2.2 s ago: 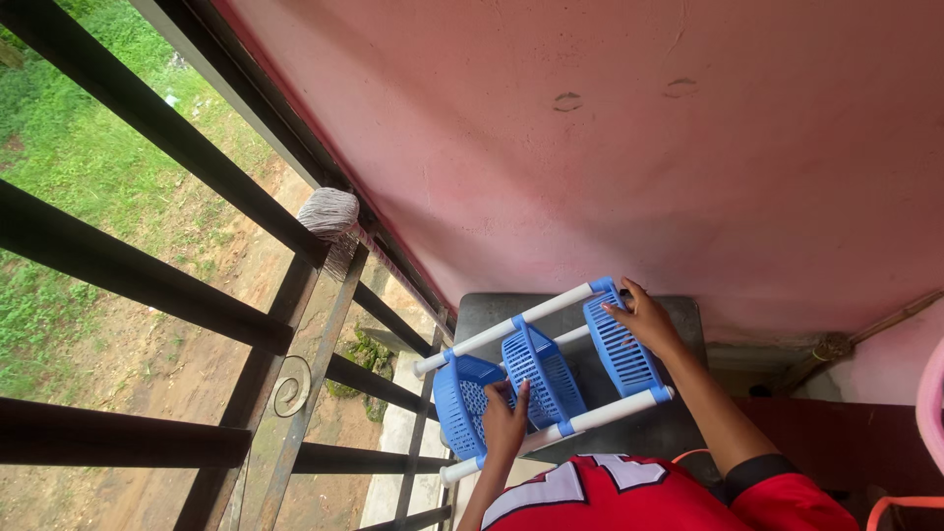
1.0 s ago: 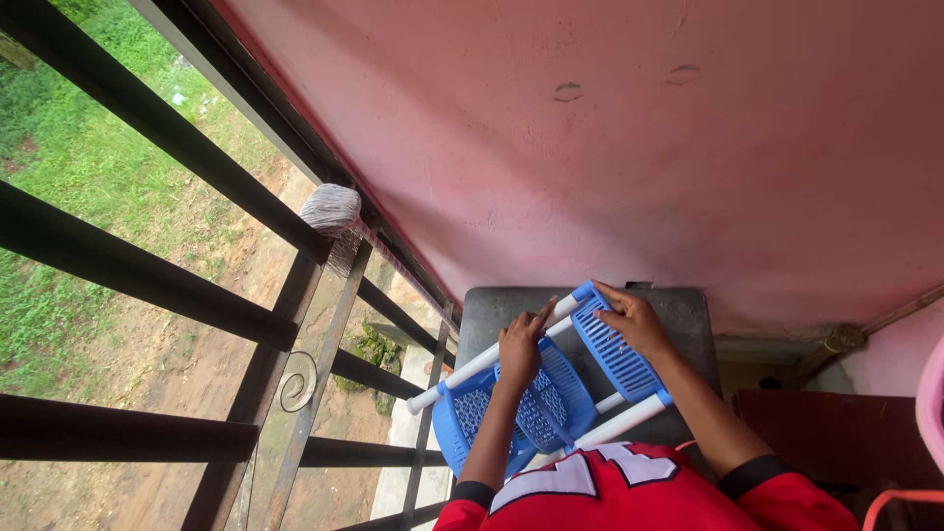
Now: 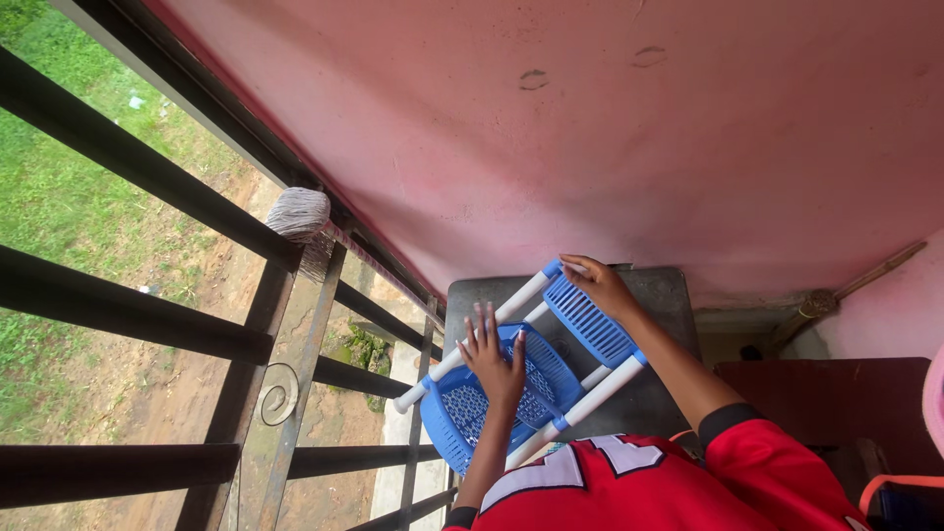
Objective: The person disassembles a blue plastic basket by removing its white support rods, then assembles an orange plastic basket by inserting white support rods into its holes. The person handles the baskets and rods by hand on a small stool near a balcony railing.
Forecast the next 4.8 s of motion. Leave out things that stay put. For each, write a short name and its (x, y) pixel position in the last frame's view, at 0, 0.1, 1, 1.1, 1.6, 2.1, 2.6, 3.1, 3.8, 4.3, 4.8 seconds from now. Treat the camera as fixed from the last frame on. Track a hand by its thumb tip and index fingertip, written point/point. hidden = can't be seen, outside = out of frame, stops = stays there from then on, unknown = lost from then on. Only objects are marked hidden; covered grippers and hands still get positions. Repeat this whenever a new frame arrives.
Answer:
blue three-tier plastic basket rack: (531, 376) (531, 377) (541, 375) (530, 366) (530, 362) (524, 356) (509, 346) (506, 343) (510, 337) (514, 344) (581, 318)
left hand: (524, 333)/(490, 305) (522, 334)/(486, 308) (531, 352)/(501, 311) (524, 341)/(494, 300) (526, 327)/(497, 287) (497, 317)/(469, 289) (502, 358)/(476, 352) (513, 355)/(482, 368) (512, 352)/(483, 364) (515, 362)/(484, 370) (508, 349)/(508, 353)
right hand: (565, 273)/(561, 259) (567, 267)/(563, 256) (591, 260)/(573, 245) (596, 259)/(579, 244) (617, 301)/(600, 313) (595, 299)/(579, 310) (566, 284)/(558, 298) (539, 349)/(530, 312) (528, 392)/(515, 356) (559, 309)/(571, 266) (540, 331)/(543, 265)

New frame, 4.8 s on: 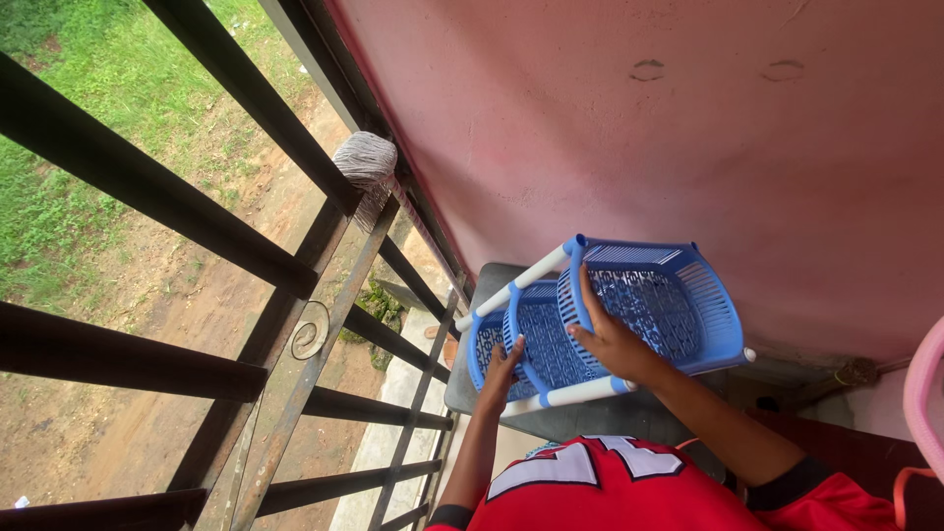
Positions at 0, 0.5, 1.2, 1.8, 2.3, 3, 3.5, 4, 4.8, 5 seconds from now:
blue three-tier plastic basket rack: (605, 324) (590, 329) (591, 306) (568, 330) (573, 337) (560, 311) (558, 289) (545, 314) (654, 287) outside
left hand: (520, 338)/(517, 342) (529, 334)/(505, 310) (492, 335)/(483, 311) (455, 341)/(457, 317) (451, 316)/(459, 301) (454, 296)/(472, 282) (429, 264)/(461, 261) (443, 256)/(456, 270) (543, 276)/(558, 258) (670, 326)/(688, 293)
right hand: (567, 327)/(585, 262) (537, 263)/(553, 199) (520, 389)/(502, 301) (662, 245)/(717, 184) (679, 255)/(664, 230) (638, 291)/(623, 295) (661, 262)/(632, 284) (699, 283)/(650, 304) outside outside

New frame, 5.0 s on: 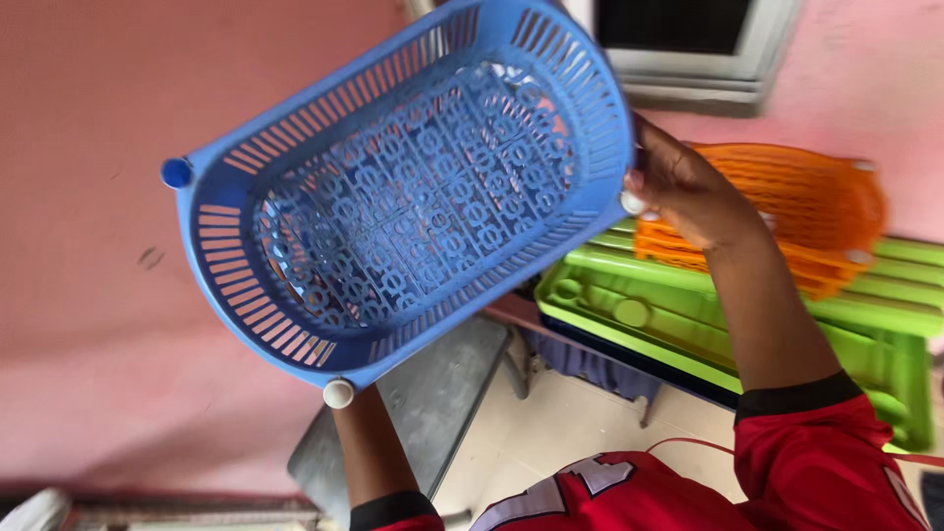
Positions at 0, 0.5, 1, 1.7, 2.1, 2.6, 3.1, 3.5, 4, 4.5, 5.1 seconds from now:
blue three-tier plastic basket rack: (413, 199) (885, 234) outside outside outside outside outside outside outside hidden hidden
orange baskets with white corner caps: (782, 214) (782, 214) (782, 214) (782, 214) (782, 214) (782, 214) (782, 214) (782, 214) (866, 43) (876, 66) (603, 229)
orange perforated basket without caps: hidden hidden (470, 386) (470, 386) (470, 386) (470, 386) (470, 386) (470, 386) (769, 195) (803, 214) (599, 269)
left hand: (343, 291)/(338, 271) (583, 216)/(548, 164) (627, 312)/(601, 274) (465, 333)/(429, 313) (492, 289)/(460, 266) (519, 237)/(493, 209) (568, 251)/(543, 225) (586, 207)/(562, 191) (649, 187)/(624, 176) (704, 176)/(692, 181) (526, 329)/(505, 314)
right hand: (630, 175)/(596, 130) outside outside (909, 448)/(910, 435) outside outside outside (834, 200)/(835, 185) (885, 145)/(883, 147) (928, 169)/(911, 168) (670, 223)/(657, 216)

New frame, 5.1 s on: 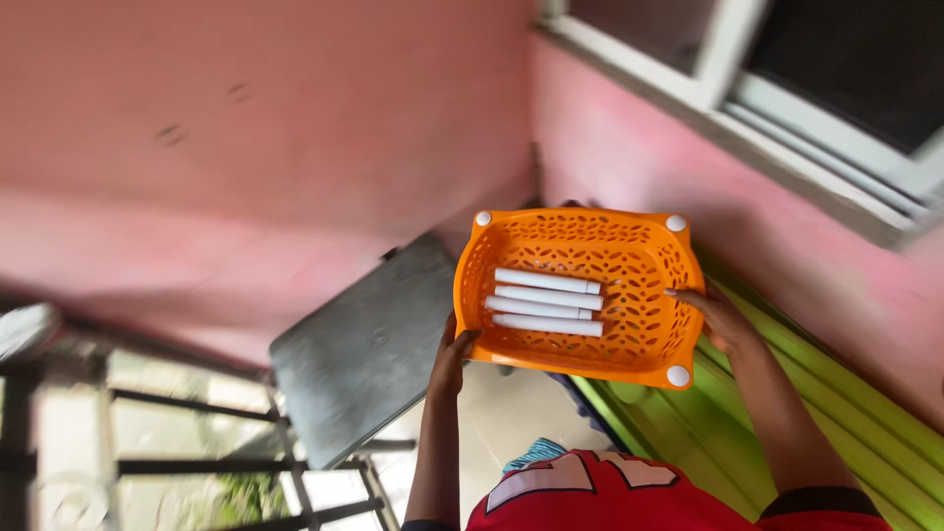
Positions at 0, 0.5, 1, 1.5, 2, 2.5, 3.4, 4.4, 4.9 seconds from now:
orange baskets with white corner caps: (578, 295) (379, 415) (361, 437) (370, 366) (352, 365) (330, 367) (460, 266) (441, 287) (409, 285)
orange perforated basket without caps: (578, 307) (387, 418) (362, 447) (368, 372) (341, 373) (304, 383) (348, 369) (340, 442) (316, 422)
bunch of short white rods: hidden hidden hidden hidden hidden hidden (418, 357) (394, 414) (366, 392)
left hand: (475, 334)/(465, 306) (382, 439)/(363, 427) (385, 462)/(368, 458) (406, 425)/(388, 428) (393, 422)/(372, 419) (375, 414)/(351, 417) (427, 423)/(424, 421) (399, 511)/(396, 499) (374, 491)/(372, 481)
right hand: (675, 295)/(668, 278) (484, 326)/(473, 321) (462, 337)/(452, 332) (453, 312)/(442, 307) (436, 312)/(433, 301) (427, 312)/(424, 302) (537, 267)/(535, 247) (489, 257)/(503, 245) (375, 387)/(356, 366)

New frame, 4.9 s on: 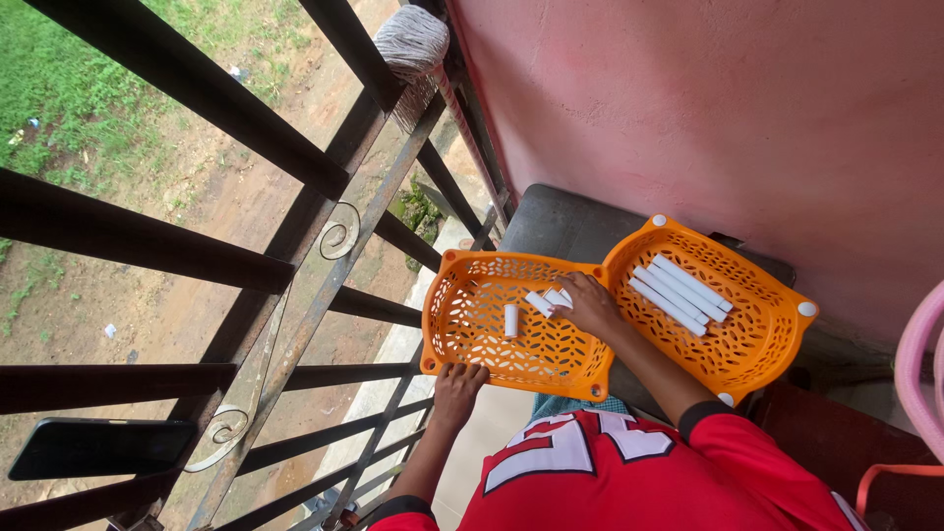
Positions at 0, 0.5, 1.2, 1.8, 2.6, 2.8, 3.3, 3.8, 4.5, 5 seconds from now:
orange perforated basket without caps: (516, 324) (550, 298) (565, 253) (557, 249) (552, 251) (538, 254) (492, 257) (494, 269) (514, 284) (505, 285)
bunch of short white rods: (540, 305) (546, 302) (539, 278) (484, 284) (515, 260) (599, 209) (633, 297) (631, 307) (632, 312) (633, 319)
short white rod: hidden hidden hidden hidden hidden hidden hidden (625, 309) (537, 215) (528, 234)
left hand: (476, 380)/(481, 372) (503, 352)/(509, 345) (525, 301)/(527, 299) (517, 308)/(523, 303) (511, 303)/(519, 300) (506, 303)/(501, 298) (466, 293)/(474, 298) (465, 294)/(475, 303) (476, 298)/(482, 305) (474, 298)/(467, 299)
right hand: (550, 311)/(555, 277) (553, 309)/(552, 282) (551, 286)/(533, 253) (508, 292)/(479, 253) (523, 274)/(522, 260) (617, 208)/(615, 203) (623, 301)/(630, 296) (622, 301)/(630, 296) (543, 229)/(549, 204) (528, 249)/(539, 229)

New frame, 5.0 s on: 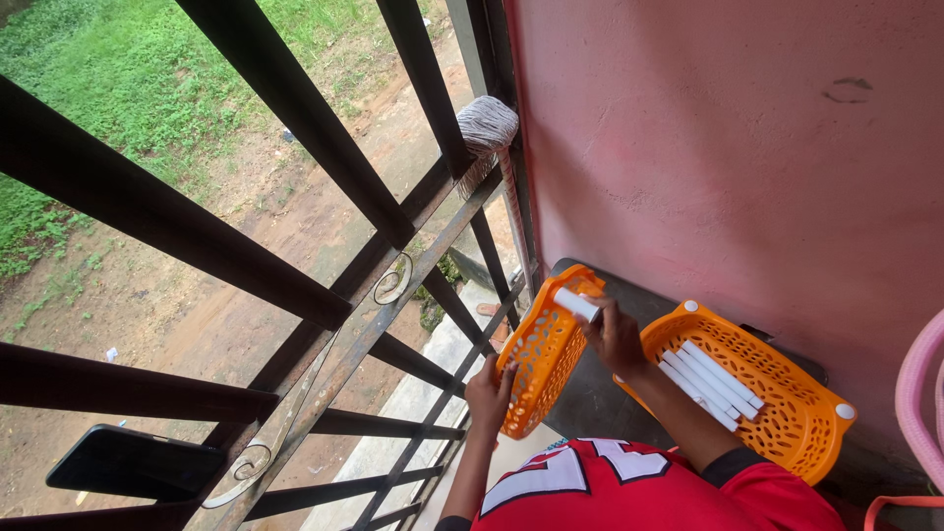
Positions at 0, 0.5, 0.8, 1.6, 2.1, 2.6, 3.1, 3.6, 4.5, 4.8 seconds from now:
orange perforated basket without caps: (546, 351) (542, 344) (538, 338) (525, 345) (547, 334) (548, 339) (546, 343) (544, 358) stops
short white rod: (577, 304) (540, 344) (539, 344) (530, 367) (520, 400) (501, 402) (504, 406) (509, 430) (508, 437) (515, 434)
short white rod: hidden (655, 378) (655, 378) (655, 378) (655, 378) (671, 357) (589, 297) (568, 316) (569, 322) (563, 316)
left hand: (516, 360)/(506, 360) (508, 319)/(518, 333) (508, 324)/(518, 334) (515, 333)/(517, 329) (514, 349)/(510, 346) (503, 341)/(499, 330) (511, 333)/(506, 322) (538, 314)/(531, 311) (539, 327)/(535, 320) (532, 323)/(529, 315)
right hand: (575, 319)/(588, 302) (541, 350)/(550, 333) (539, 350)/(549, 343) (585, 344)/(577, 334) (643, 397)/(649, 372) (659, 361)/(661, 366) (584, 309)/(590, 294) (570, 327)/(576, 310) (570, 330)/(578, 324) (564, 327)/(571, 318)

